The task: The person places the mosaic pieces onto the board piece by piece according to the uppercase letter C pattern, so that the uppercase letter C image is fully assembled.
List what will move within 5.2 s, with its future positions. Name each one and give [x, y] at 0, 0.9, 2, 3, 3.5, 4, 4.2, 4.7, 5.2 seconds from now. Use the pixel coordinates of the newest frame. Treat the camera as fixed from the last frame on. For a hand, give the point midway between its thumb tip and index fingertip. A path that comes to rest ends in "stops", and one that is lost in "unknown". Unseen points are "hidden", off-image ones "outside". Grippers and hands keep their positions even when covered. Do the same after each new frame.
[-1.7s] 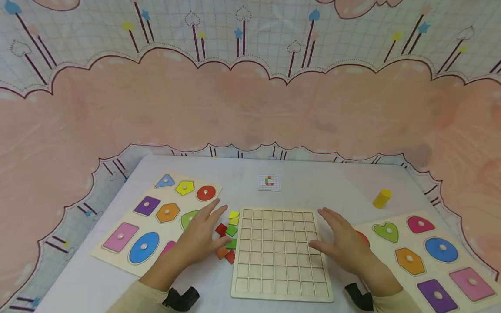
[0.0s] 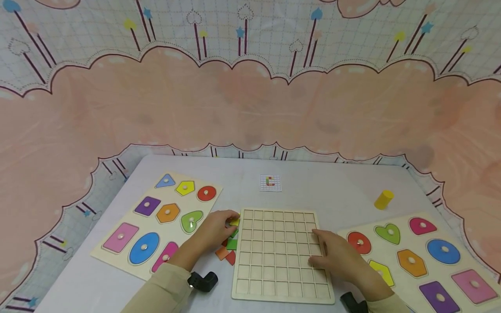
yellow quarter-circle mosaic tile: [234, 223] [236, 220] [238, 218] [258, 223] [264, 224] [268, 225] stops
left hand: [234, 223] [235, 219] [237, 218] [257, 222] [263, 223] [264, 223] [266, 224] [258, 221] [235, 220]

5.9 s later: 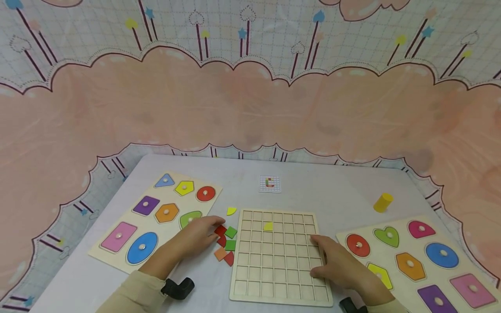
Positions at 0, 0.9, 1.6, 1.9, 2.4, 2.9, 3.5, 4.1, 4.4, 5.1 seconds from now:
red square mosaic tile: [221, 230] [220, 231] [228, 226] [237, 226] [250, 226] [260, 227] [271, 225] [277, 227] stops
left hand: [217, 229] [218, 231] [225, 226] [234, 226] [248, 226] [257, 226] [268, 224] [274, 226] stops

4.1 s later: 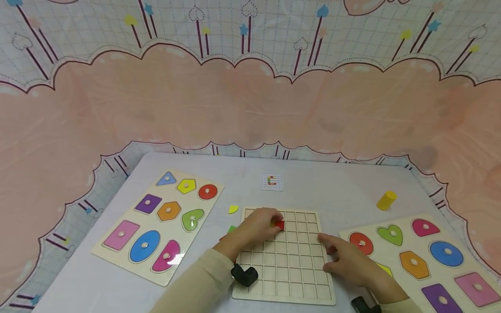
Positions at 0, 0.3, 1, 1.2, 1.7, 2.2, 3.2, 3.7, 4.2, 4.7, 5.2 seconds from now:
left hand: [276, 225] [278, 224] [277, 224] [276, 224] [275, 223] [271, 223] [232, 213] [229, 214] stops

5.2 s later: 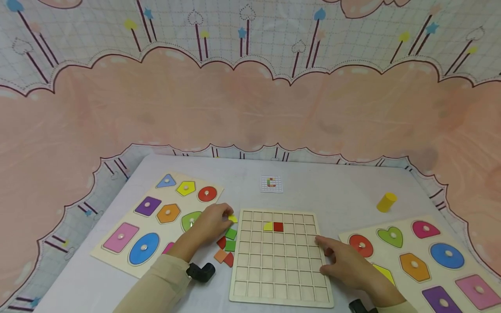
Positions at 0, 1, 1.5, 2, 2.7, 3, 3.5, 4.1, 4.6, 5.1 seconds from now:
yellow quarter-circle mosaic tile: [233, 218] [271, 221] [281, 225] [288, 227] stops
left hand: [228, 218] [266, 221] [276, 224] [284, 226] [285, 226] [284, 227] [283, 226] [259, 225] [234, 226] [228, 230]

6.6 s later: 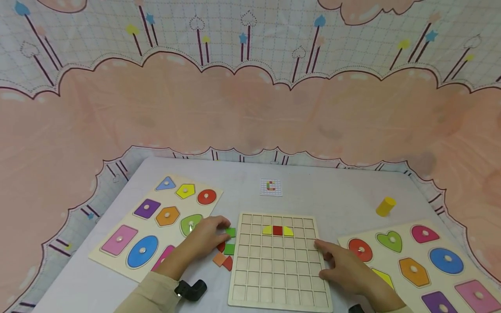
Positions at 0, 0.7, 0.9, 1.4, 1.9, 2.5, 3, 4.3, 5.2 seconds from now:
green square mosaic tile: [231, 232] [232, 229] [237, 230] [250, 235] [259, 237] [264, 239] stops
left hand: [226, 232] [227, 229] [232, 230] [245, 234] [254, 237] [259, 238] [261, 239] [262, 239] [248, 233]

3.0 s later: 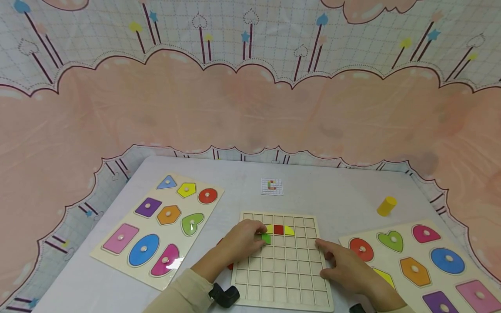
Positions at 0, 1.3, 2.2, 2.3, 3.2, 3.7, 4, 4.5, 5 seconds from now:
left hand: [262, 238] [263, 238] [249, 232] [247, 232] [227, 235] [224, 243] stops

